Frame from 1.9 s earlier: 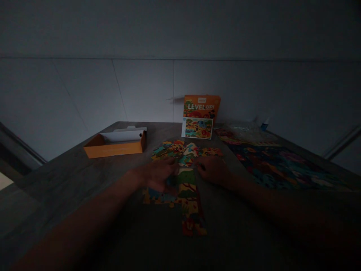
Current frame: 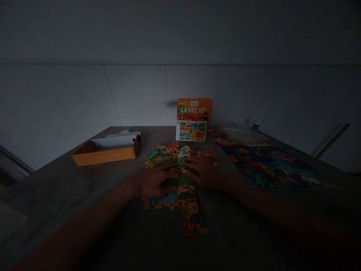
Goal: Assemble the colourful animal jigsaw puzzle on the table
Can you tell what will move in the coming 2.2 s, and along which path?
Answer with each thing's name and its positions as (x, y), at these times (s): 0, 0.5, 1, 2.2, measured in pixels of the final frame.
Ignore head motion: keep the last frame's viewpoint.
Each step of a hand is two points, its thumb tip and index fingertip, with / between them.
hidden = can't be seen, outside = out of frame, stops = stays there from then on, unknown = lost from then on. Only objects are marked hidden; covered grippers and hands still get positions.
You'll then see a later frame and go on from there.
left hand: (175, 190)/(184, 174) (159, 161)/(156, 158) (167, 162)/(165, 144) (170, 168)/(171, 151)

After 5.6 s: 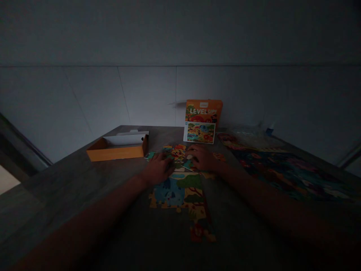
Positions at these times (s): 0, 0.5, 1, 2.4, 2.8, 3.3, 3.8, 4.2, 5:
right hand: (193, 159)/(185, 156) (186, 160)/(183, 160) (186, 163)/(176, 158) (184, 165)/(181, 159) (184, 163)/(183, 162) (183, 162)/(182, 162) (184, 159)/(183, 156) (183, 159)/(183, 159) (187, 156)/(189, 159)

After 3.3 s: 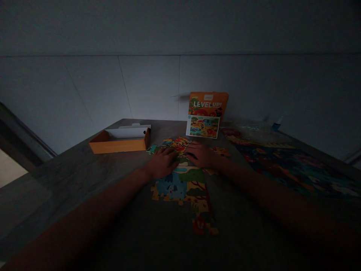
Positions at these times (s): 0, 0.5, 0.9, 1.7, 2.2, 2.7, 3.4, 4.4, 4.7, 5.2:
red and yellow puzzle piece: hidden hidden hidden (186, 151) (186, 151) (186, 151) (187, 151) (177, 150) (179, 152) (188, 200)
left hand: (178, 162)/(179, 155) (178, 162)/(179, 156) (178, 162)/(178, 156) (178, 162)/(178, 156) (180, 165)/(184, 157) (181, 165)/(184, 157) (181, 166)/(184, 156) (172, 149)/(173, 148) (175, 152)/(176, 148) (180, 197)/(193, 191)
right hand: (186, 155)/(184, 156) (187, 153)/(185, 150) (186, 153)/(186, 153) (189, 150)/(191, 152) (192, 148)/(191, 148) (191, 148)/(189, 146) (194, 150)/(190, 145) (181, 153)/(179, 148) (185, 149)/(189, 154) (195, 193)/(198, 195)

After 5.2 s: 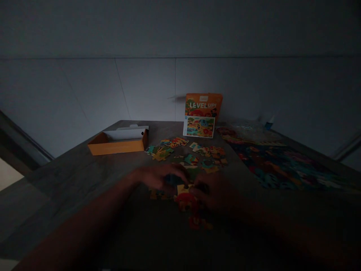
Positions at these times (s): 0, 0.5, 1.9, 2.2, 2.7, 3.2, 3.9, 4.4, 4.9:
red and yellow puzzle piece: (185, 196) (183, 197) (176, 214) (177, 214) (177, 211) (180, 203) stops
left hand: (177, 194)/(189, 188) (170, 200)/(189, 175) (168, 202)/(189, 181) (169, 201)/(189, 181) (175, 193)/(191, 178) (182, 178)/(189, 171) (181, 172)/(184, 165) (181, 172)/(185, 166) (177, 167)/(182, 165)
right hand: (191, 190)/(195, 192) (191, 200)/(183, 189) (189, 228)/(186, 213) (188, 229)/(184, 203) (189, 226)/(184, 208) (190, 213)/(193, 203) (197, 196)/(208, 201) (202, 196)/(211, 201) (197, 198)/(207, 204)

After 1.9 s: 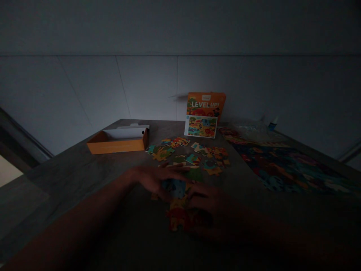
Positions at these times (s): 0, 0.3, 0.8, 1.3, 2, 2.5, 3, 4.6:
red and yellow puzzle piece: (177, 217) (178, 216) (178, 214) (181, 205) stops
left hand: (168, 204)/(190, 183) (169, 203)/(191, 182) (175, 195)/(193, 180) (183, 179)/(190, 171) (182, 173)/(186, 165) (182, 172)/(186, 166) (178, 167)/(183, 165) (168, 156)/(172, 149)
right hand: (190, 232)/(187, 216) (189, 234)/(186, 205) (190, 231)/(185, 211) (191, 216)/(195, 206) (199, 198)/(211, 203) (204, 199)/(214, 204) (199, 200)/(210, 207) unknown

